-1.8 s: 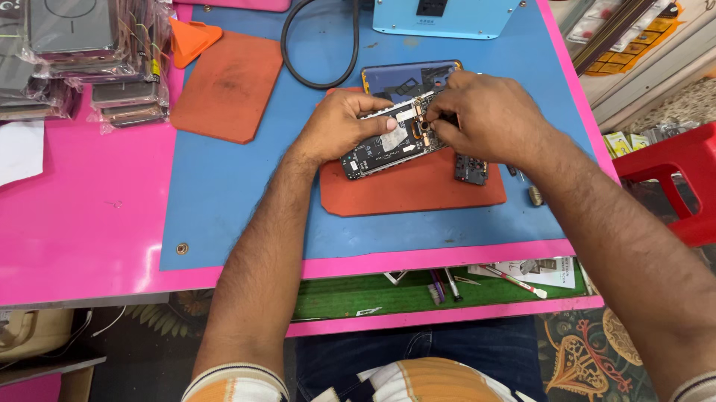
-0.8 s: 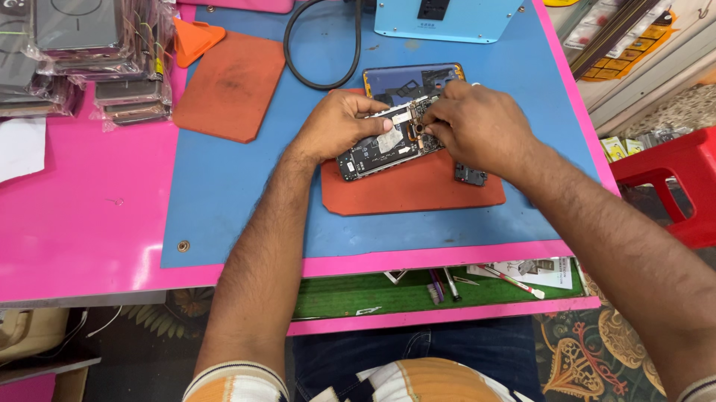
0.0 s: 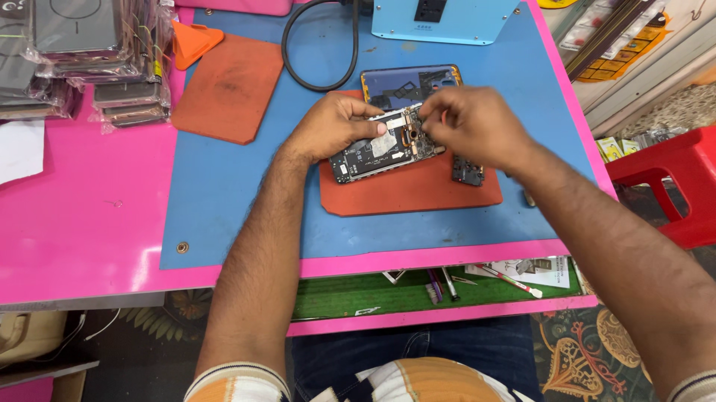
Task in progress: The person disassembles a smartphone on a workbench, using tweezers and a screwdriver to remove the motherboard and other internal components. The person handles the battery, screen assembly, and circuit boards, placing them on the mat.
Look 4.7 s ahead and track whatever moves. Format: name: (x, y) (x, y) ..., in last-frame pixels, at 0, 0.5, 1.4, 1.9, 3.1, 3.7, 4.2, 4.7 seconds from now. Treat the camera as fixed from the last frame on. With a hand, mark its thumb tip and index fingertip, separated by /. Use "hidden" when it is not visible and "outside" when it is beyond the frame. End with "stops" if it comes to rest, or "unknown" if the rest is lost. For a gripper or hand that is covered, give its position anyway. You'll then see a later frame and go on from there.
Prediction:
opened smartphone body: (387, 141) (381, 153) (383, 159) (384, 155) (395, 152) stops
fingerprint sensor with flex cable: (414, 133) (407, 146) (405, 153) (404, 149) (415, 148) stops
left hand: (384, 129)/(390, 120) (384, 138)/(384, 134) (385, 132)/(376, 127) (388, 188)/(378, 133) (398, 185)/(388, 132) stops
right hand: (429, 126)/(426, 117) (457, 104)/(455, 99) (426, 95)/(424, 88) (420, 96)/(417, 91) (407, 100)/(407, 96) (413, 95)/(413, 89) (437, 149)/(433, 141) (437, 155)/(430, 152)

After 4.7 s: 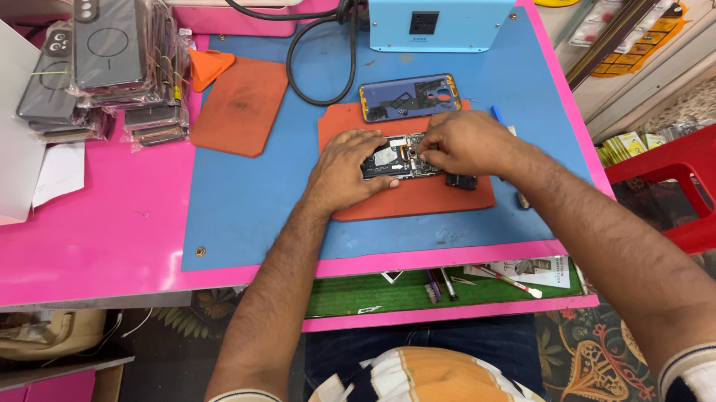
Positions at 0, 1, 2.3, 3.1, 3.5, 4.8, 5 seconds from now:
right hand: (430, 156)/(424, 153) (420, 163)/(431, 158) (421, 163)/(427, 157) (434, 130)/(431, 126) (424, 142)/(424, 136) (423, 159)/(418, 153) (421, 158)/(418, 157)

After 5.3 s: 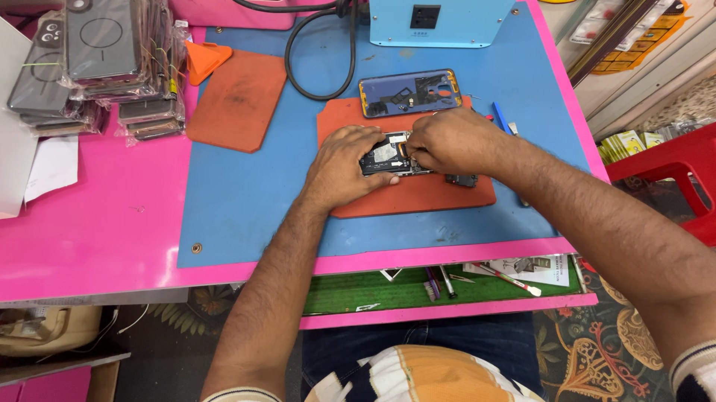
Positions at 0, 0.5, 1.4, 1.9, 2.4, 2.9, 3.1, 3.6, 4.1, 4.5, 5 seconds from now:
fingerprint sensor with flex cable: hidden hidden hidden hidden (410, 150) (412, 149) (412, 149) (411, 150) (413, 137) (422, 94) (405, 94)
right hand: (420, 157)/(425, 159) (421, 158)/(424, 158) (416, 160)/(421, 156) (417, 158)/(421, 155) (418, 152)/(418, 146) (416, 150)/(418, 139) (413, 154)/(414, 140) (414, 153)/(419, 144) (420, 132)/(424, 133) (430, 88)/(430, 85) (412, 88)/(412, 84)

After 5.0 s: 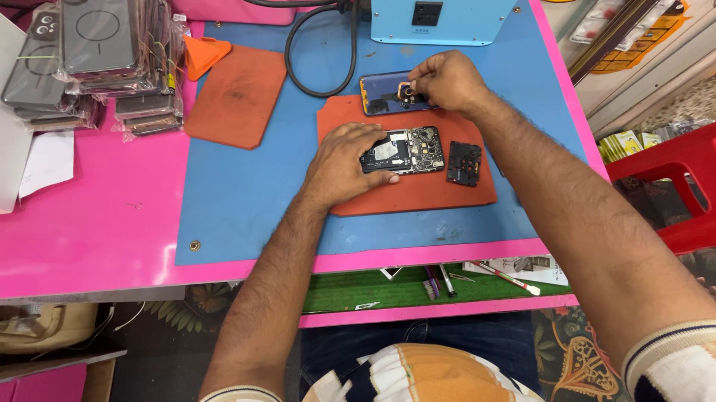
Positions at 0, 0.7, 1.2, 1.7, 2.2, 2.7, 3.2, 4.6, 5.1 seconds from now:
black tweezers: (488, 127) (488, 127) (488, 127) (488, 127) (488, 127) (488, 127) (507, 141) (517, 138) (514, 143)
left hand: (395, 185)/(383, 134) (397, 186)/(384, 134) (397, 185)/(384, 135) (396, 185)/(384, 135) (396, 186)/(383, 134) (395, 185)/(383, 133) (396, 185)/(384, 134) (409, 176)/(393, 123) (407, 179)/(386, 118)
right hand: (413, 86)/(413, 81) (461, 147)/(462, 136) (454, 168)/(455, 158) (447, 168)/(448, 158) (500, 127)/(495, 117) (497, 127)/(502, 117) (485, 108)/(493, 108) (467, 153)/(475, 141) (464, 157)/(472, 147)

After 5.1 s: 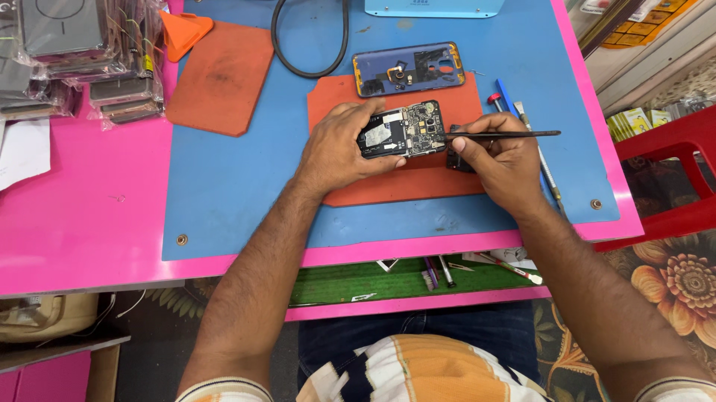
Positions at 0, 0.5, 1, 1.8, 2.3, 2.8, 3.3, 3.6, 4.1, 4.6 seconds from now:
black tweezers: (501, 135) (500, 133) (499, 135) (499, 143) (501, 148) (500, 153) (500, 133) (499, 155) (509, 141) (509, 140)
left hand: (400, 166)/(378, 100) (399, 165)/(378, 98) (399, 165)/(379, 103) (399, 166)/(379, 104) (398, 165)/(377, 102) (398, 164)/(377, 101) (399, 166)/(379, 105) (398, 164)/(377, 104) (401, 164)/(386, 117) (397, 173)/(384, 129)
right hand: (461, 142)/(470, 131) (458, 144)/(466, 132) (456, 144)/(464, 134) (457, 148)/(466, 136) (456, 149)/(465, 140) (455, 154)/(464, 146) (455, 142)/(464, 129) (454, 154)/(456, 147) (465, 140)/(476, 129) (469, 135)/(469, 121)

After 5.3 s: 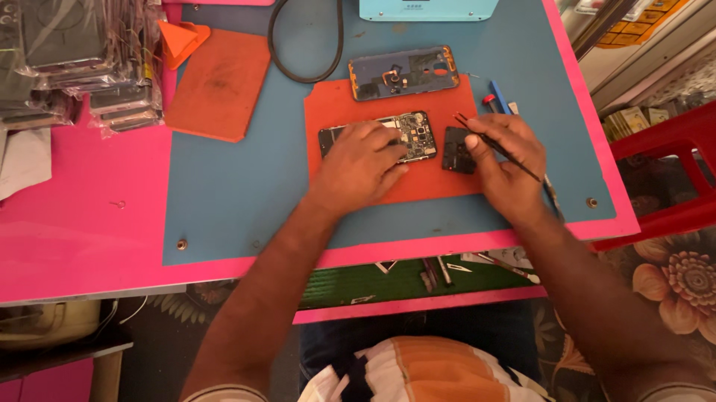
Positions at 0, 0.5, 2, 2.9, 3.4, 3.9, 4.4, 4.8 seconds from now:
black tweezers: (499, 148) (493, 152) (485, 154) (456, 134) (442, 142) stops
left hand: (404, 171)/(404, 151) (415, 154)/(423, 151) (394, 141)/(383, 116) (391, 165)/(385, 116) (391, 166)/(386, 118) (391, 166)/(382, 129) stops
right hand: (470, 139)/(473, 122) (464, 142)/(469, 126) (466, 144)/(469, 134) (434, 154)/(442, 141) (432, 157)/(430, 144) stops

